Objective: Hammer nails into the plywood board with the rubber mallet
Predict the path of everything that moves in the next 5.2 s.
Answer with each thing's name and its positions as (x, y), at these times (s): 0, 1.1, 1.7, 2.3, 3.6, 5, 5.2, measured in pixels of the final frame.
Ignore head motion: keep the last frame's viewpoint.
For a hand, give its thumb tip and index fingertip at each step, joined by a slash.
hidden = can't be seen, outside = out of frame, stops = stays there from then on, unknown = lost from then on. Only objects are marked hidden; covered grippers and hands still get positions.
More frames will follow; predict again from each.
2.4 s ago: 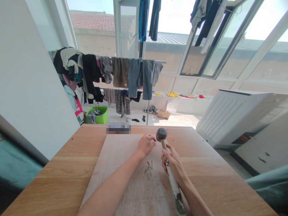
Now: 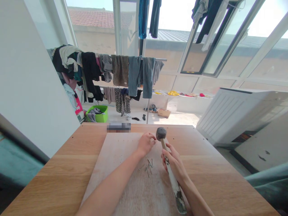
steel nail: hidden hidden hidden (152, 167) (149, 139) stops
left hand: (156, 141)/(157, 141) (155, 141)/(157, 141) (159, 139)/(155, 138) (154, 166)/(149, 164) (150, 140)/(152, 139) (149, 140)/(152, 134) (150, 140)/(152, 134)
right hand: (162, 148)/(162, 144) (163, 147)/(163, 144) (164, 149)/(165, 147) (163, 149)/(164, 146) (164, 149)/(164, 145) (158, 150)/(155, 142) (158, 149)/(156, 142)

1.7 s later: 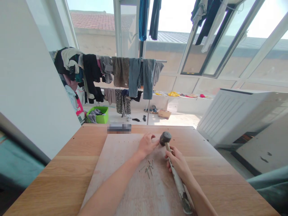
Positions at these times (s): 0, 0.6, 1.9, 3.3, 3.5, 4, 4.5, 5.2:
rubber mallet: (173, 165) (173, 165) (172, 164) (164, 163) (164, 163) (167, 160) (170, 161) (171, 163)
steel nail: hidden (153, 168) (150, 140) stops
left hand: (159, 140)/(156, 139) (155, 167)/(150, 165) (151, 141)/(153, 140) (150, 141)/(153, 135) (151, 141)/(153, 135) (151, 141)/(152, 135) (151, 136)/(150, 133) (151, 161)/(151, 159)
right hand: (165, 150)/(166, 148) (164, 150)/(165, 147) (165, 150)/(165, 147) (159, 151)/(156, 143) (159, 150)/(157, 143) (162, 149)/(161, 141) (165, 149)/(165, 143) (165, 150)/(165, 143)

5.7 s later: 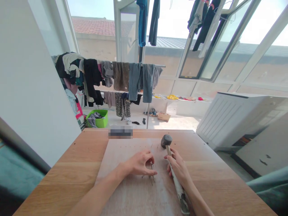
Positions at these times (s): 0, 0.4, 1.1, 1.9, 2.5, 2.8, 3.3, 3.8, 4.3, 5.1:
rubber mallet: (173, 168) (173, 167) (172, 166) (173, 166) (173, 167) (173, 167) (173, 167) (173, 166) (174, 167) (158, 167)
steel nail: hidden hidden (152, 165) (146, 149) (144, 145) stops
left hand: (155, 175)/(153, 165) (152, 175)/(153, 165) (152, 173)/(153, 165) (148, 152)/(149, 150) (145, 146)/(146, 146) (144, 147)/(146, 147) (145, 147)/(147, 147) (145, 146)/(148, 143) stops
right hand: (167, 155)/(167, 149) (167, 155)/(167, 150) (167, 155)/(167, 149) (167, 155)/(165, 152) (166, 155)/(165, 152) (166, 155)/(165, 152) (166, 156)/(166, 150) (166, 156)/(166, 150) (166, 155)/(167, 151) (152, 156)/(151, 148)

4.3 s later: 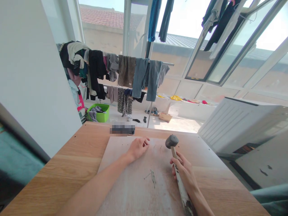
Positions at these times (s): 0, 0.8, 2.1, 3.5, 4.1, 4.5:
rubber mallet: (178, 170) (162, 170) (161, 172) stops
left hand: (148, 147)/(150, 142) (148, 147)/(151, 142) (146, 147)/(151, 142) (139, 151)/(142, 150) (141, 145)/(144, 146) (139, 146)/(144, 143)
right hand: (171, 157)/(171, 153) (156, 158)/(155, 149) stops

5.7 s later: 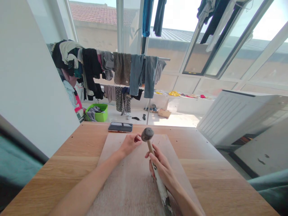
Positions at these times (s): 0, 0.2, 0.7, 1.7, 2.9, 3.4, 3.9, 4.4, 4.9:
rubber mallet: (155, 165) (153, 165) (154, 165) (162, 165) (162, 165) (156, 159) (144, 164) (145, 164) (157, 159)
steel nail: hidden hidden hidden (153, 172) (136, 138) (134, 138) (133, 139) (133, 139) (135, 141)
left hand: (141, 142)/(143, 139) (141, 142)/(142, 141) (140, 142)/(143, 141) (151, 175)/(152, 175) (136, 140)/(136, 139) (135, 141)/(136, 137) (134, 142)/(135, 139) (134, 142)/(136, 137) (140, 165)/(142, 161)
right hand: (151, 153)/(147, 145) (149, 153)/(146, 144) (149, 153)/(146, 144) (158, 149)/(156, 142) (158, 149)/(156, 143) (151, 144)/(148, 137) (140, 151)/(139, 143) (140, 152)/(139, 143) (156, 144)/(154, 143)

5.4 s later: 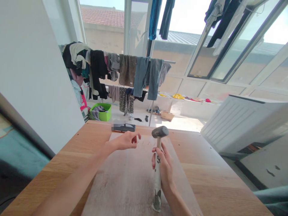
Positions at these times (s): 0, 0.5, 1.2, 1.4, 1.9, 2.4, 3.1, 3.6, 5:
rubber mallet: (158, 161) (150, 162) (144, 164) (144, 164) (143, 166) (147, 164) (164, 160) (163, 159) (155, 160)
steel nail: (137, 140) (133, 139) (132, 140) stops
steel nail: hidden hidden hidden hidden hidden hidden (156, 183) (142, 158) (129, 139)
left hand: (136, 146)/(140, 143) (133, 140)/(134, 140) (131, 143)/(134, 140) (131, 143)/(133, 140) (130, 143)/(132, 141) (132, 143)/(135, 138) (154, 183)/(152, 185) (136, 162)/(138, 164) (129, 142)/(130, 139)
right hand: (158, 146)/(155, 144) (147, 149)/(145, 142) (140, 151)/(138, 143) (139, 152)/(138, 143) (138, 153)/(136, 144) (143, 151)/(141, 143) (162, 144)/(160, 147) (161, 144)/(159, 145) (150, 143)/(148, 140)

